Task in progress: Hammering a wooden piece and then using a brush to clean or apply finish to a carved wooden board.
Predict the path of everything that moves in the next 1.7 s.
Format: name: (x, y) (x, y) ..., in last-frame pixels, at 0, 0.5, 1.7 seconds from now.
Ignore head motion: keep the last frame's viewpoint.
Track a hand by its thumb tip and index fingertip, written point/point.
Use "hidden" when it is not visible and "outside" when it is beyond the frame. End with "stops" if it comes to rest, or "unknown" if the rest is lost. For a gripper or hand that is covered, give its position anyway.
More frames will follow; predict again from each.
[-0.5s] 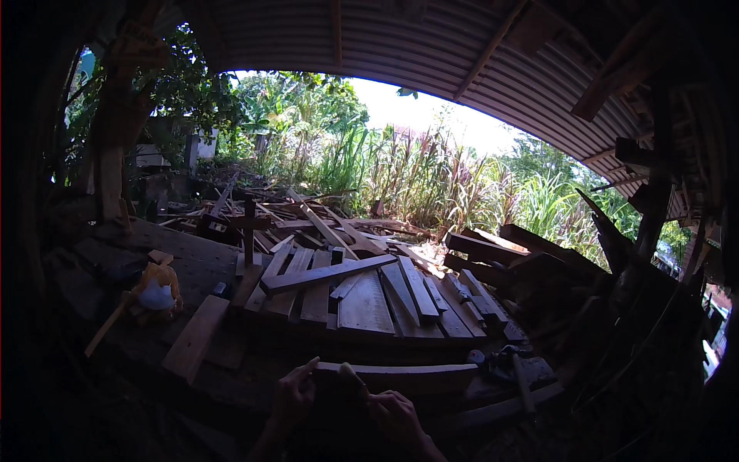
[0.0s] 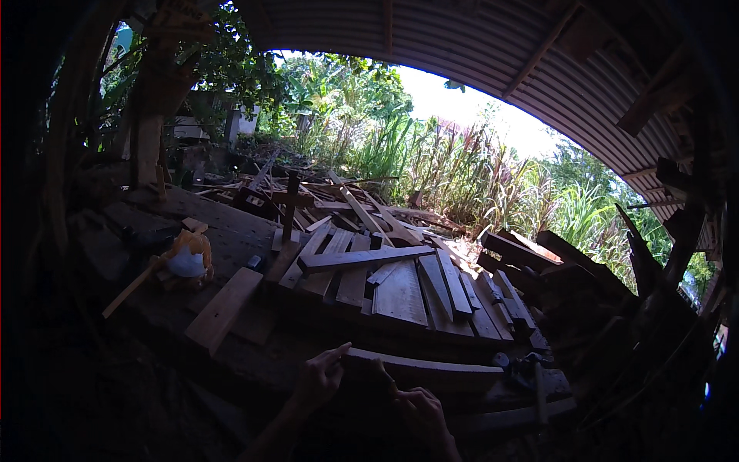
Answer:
yellow-handled paintbrush: (393, 389) (421, 409) (437, 398)
right hand: (395, 404)/(398, 397) (416, 409)/(421, 403) (430, 412)/(432, 406)

